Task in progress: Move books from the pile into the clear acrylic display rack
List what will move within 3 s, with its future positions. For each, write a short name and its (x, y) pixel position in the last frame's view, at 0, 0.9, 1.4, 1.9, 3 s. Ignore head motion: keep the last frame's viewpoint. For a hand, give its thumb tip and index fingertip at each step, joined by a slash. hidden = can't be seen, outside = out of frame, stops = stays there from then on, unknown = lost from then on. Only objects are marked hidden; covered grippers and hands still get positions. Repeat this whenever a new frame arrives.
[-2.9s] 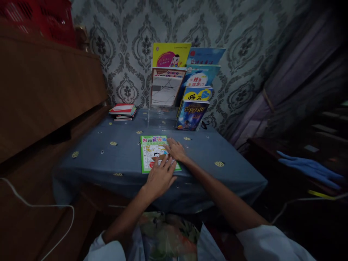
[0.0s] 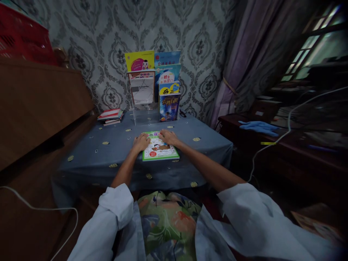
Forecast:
green-bordered children's picture book: (159, 146) (157, 143) (155, 136) (154, 134) (157, 128)
left hand: (148, 138)/(148, 136) (148, 137)/(147, 136) (143, 130)/(144, 129) (143, 130)/(144, 128) (170, 145)/(173, 142)
right hand: (158, 137)/(159, 134) (170, 156)/(164, 148) (167, 144)/(162, 140) (165, 142)/(161, 139) (168, 135)/(162, 131)

